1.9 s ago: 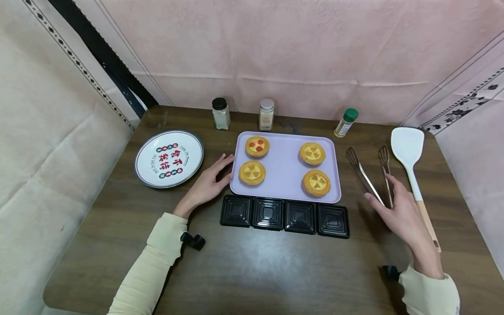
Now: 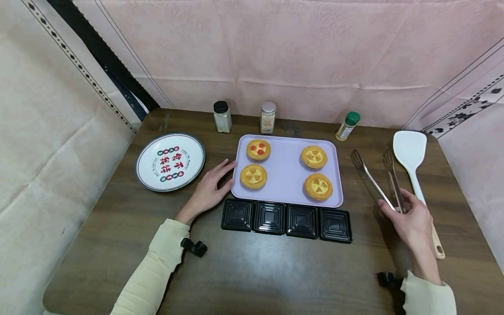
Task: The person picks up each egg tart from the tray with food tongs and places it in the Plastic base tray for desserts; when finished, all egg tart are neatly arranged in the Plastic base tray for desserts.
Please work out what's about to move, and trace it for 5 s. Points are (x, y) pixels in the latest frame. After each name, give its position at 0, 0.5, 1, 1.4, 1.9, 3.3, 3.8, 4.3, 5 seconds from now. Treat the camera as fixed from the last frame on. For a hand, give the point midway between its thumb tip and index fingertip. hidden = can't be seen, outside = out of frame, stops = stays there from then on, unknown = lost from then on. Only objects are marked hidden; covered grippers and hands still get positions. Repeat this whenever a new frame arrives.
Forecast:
metal food tongs: (383, 182) (380, 182) (387, 175) (330, 159) (284, 161) (282, 163) (286, 162) (283, 186) (279, 221)
egg tart with red fruit topping: (258, 150) (258, 150) (258, 150) (258, 150) (258, 150) (259, 149) (260, 142) (247, 172) (237, 213)
right hand: (388, 194) (388, 194) (393, 186) (340, 168) (294, 169) (292, 172) (296, 169) (300, 196) (292, 226)

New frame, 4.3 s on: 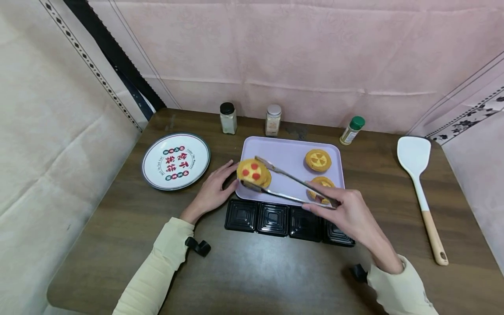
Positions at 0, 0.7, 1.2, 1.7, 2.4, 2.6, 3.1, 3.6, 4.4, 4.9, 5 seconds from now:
metal food tongs: (289, 186) (284, 221) (284, 222) (286, 218) (349, 176) (348, 178) (346, 179) (345, 179) (344, 179) (344, 174) (343, 174)
egg tart with red fruit topping: (252, 172) (242, 214) stops
right hand: (305, 197) (296, 227) (295, 227) (302, 224) (357, 186) stops

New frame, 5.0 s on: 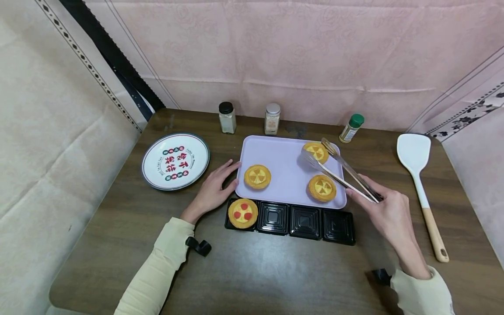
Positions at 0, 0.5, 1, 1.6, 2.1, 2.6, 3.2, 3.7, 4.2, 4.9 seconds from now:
metal food tongs: (343, 172) (331, 203) (317, 221) (316, 222) (315, 222) (318, 220) (296, 194) (288, 187) stops
yellow egg tart: (315, 153) (285, 191) (275, 215) stops
right hand: (353, 183) (348, 210) (334, 226) (331, 228) (330, 228) (334, 226) (311, 204) (299, 196) stops

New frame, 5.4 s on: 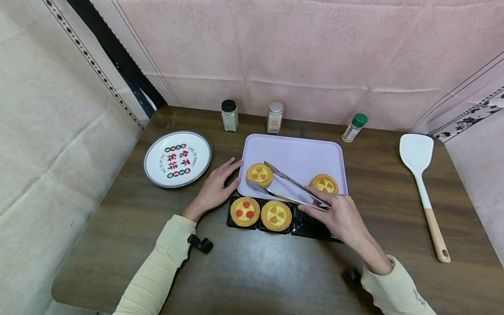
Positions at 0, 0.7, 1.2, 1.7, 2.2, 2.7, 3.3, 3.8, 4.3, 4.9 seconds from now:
metal food tongs: (290, 188) (289, 188) (313, 187) (353, 220) (361, 234) (359, 236) (361, 233) (368, 214) stops
yellow egg tart: (260, 175) (258, 176) (271, 169) (302, 201) (310, 213) stops
right hand: (302, 197) (302, 198) (326, 197) (368, 227) (376, 244) (372, 246) (376, 243) (379, 225) (373, 222) (374, 224)

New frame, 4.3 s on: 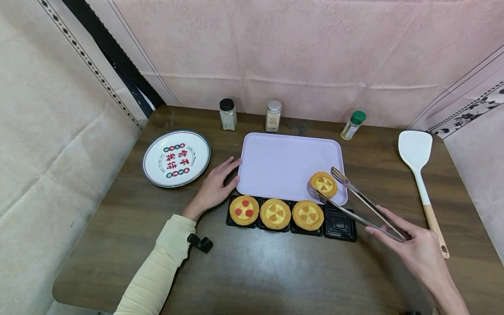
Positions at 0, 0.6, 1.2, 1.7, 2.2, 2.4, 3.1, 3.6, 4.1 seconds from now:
metal food tongs: (364, 210) (363, 210) (363, 211) (374, 212) (398, 242) (395, 245) (391, 245) (403, 239) (403, 186)
yellow egg tart: (324, 185) (323, 185) (324, 185) (332, 183) (346, 211) (342, 215) stops
right hand: (372, 220) (373, 221) (374, 220) (388, 224) (416, 254) (413, 259) (408, 258) (418, 251) (414, 202)

